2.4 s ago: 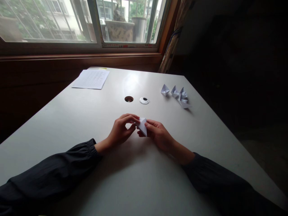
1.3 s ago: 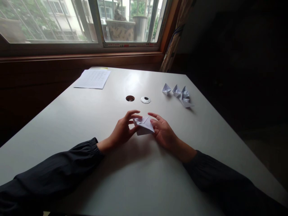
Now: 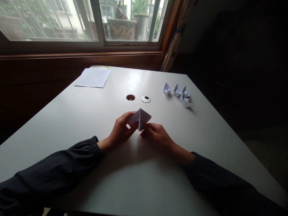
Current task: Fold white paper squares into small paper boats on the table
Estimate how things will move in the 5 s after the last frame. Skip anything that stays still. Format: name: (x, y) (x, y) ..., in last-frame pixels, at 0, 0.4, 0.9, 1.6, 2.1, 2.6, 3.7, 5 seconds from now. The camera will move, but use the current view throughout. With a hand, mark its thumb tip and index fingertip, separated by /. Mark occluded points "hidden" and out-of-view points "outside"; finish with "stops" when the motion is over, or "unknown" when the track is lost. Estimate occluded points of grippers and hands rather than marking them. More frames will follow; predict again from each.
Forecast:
white folded paper boat: (140, 119) (141, 120) (142, 131) (147, 123) (144, 127) (145, 128) (141, 120) (137, 116)
left hand: (138, 123)/(139, 115) (138, 123)/(141, 115) (140, 127)/(144, 118) (137, 117)/(140, 120) (142, 129)/(142, 116) (141, 124)/(140, 123) (138, 120)/(130, 102) (138, 121)/(137, 112)
right hand: (144, 124)/(140, 131) (154, 119)/(139, 131) (146, 119)/(136, 132) (160, 114)/(146, 123) (151, 119)/(147, 123) (152, 118)/(148, 112) (151, 120)/(150, 116) (142, 131)/(147, 114)

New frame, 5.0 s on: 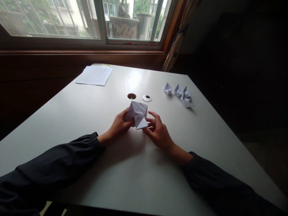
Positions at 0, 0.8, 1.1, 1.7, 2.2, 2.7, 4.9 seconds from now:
white folded paper boat: (138, 114) (154, 117) (150, 119) (146, 125) (145, 122) (144, 130) (143, 97)
left hand: (138, 118)/(138, 110) (138, 127)/(148, 117) (145, 125)/(145, 119) (148, 120)/(142, 123) (148, 122)/(138, 120) (151, 119)/(141, 123) (137, 82)/(139, 87)
right hand: (142, 129)/(147, 112) (155, 114)/(154, 113) (153, 118)/(149, 117) (149, 121)/(146, 118) (157, 119)/(151, 119) (155, 119)/(146, 121) unknown

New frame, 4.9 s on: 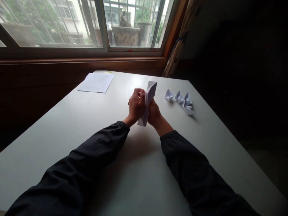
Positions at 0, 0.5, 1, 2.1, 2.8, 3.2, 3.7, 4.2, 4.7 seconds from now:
white folded paper boat: (148, 102) (146, 103) (151, 99) (149, 91) (142, 91) (123, 98) (126, 98) (128, 96) (133, 94)
left hand: (143, 91)/(145, 94) (143, 89)/(144, 98) (147, 90)/(149, 99) (144, 74)/(141, 86) (125, 75)/(123, 83) (114, 90)/(112, 92) (126, 85)/(126, 86) (130, 81)/(131, 83) (119, 75)/(120, 78)

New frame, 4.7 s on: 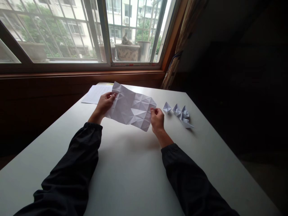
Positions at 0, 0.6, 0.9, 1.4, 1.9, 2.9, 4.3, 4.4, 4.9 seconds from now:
white folded paper boat: (131, 107) (126, 102) (104, 102) (102, 106) (95, 107) stops
white folded paper boat: (167, 108) (167, 108) (167, 108) (167, 112) hidden (151, 137) (143, 134) stops
left hand: (118, 94)/(119, 95) (106, 98)/(106, 98) (88, 106)/(85, 104) (97, 113)/(98, 111) (113, 123)/(117, 116) (142, 134)/(143, 127) (141, 132)/(138, 134) (141, 133)/(138, 134) (141, 133)/(140, 133)
right hand: (151, 108)/(151, 111) (160, 110)/(158, 112) (166, 115)/(168, 109) (166, 115)/(165, 113) (156, 127)/(154, 125) (148, 130)/(147, 129) (148, 130)/(145, 128) stops

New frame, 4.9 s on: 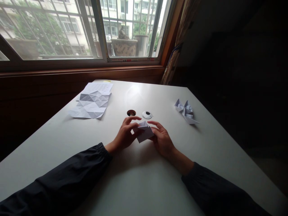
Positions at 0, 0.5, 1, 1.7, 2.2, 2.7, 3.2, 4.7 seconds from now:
white folded paper boat: (144, 131) (141, 131) (141, 130) (152, 131) (149, 130) (147, 128) (147, 128) (145, 125)
left hand: (142, 131)/(141, 130) (141, 127)/(138, 119) (139, 128)/(143, 120) (145, 133)/(148, 121) (140, 126)/(141, 128) (140, 126)/(139, 120) (143, 134)/(142, 117) (141, 127)/(140, 117)
right hand: (151, 127)/(148, 123) (147, 129)/(146, 126) (148, 128)/(142, 127) (154, 124)/(150, 121) (155, 124)/(152, 120) (154, 125)/(154, 120) (155, 127)/(155, 123) (155, 124)/(151, 127)

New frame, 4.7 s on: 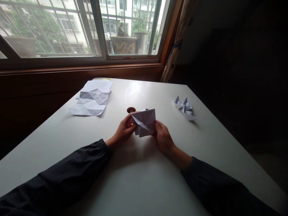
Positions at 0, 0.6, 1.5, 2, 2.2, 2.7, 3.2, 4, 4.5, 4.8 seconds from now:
white folded paper boat: (144, 122) (149, 124) (145, 122) (145, 124) (148, 123) (141, 124) (146, 129) (151, 129) (149, 130) (144, 122)
left hand: (141, 124)/(140, 114) (140, 124)/(145, 115) (133, 114)/(132, 111) (126, 110)/(129, 113) (132, 114)/(129, 117) (142, 123)/(140, 117) (141, 128)/(144, 114) (141, 130)/(152, 124) (142, 124)/(146, 118) (138, 119)/(140, 117)
right hand: (154, 121)/(150, 124) (158, 119)/(146, 122) (151, 127)/(146, 123) (147, 128)/(145, 127) (148, 125)/(145, 124) (149, 129)/(141, 121) (146, 129)/(147, 118) (149, 129)/(147, 117) unknown

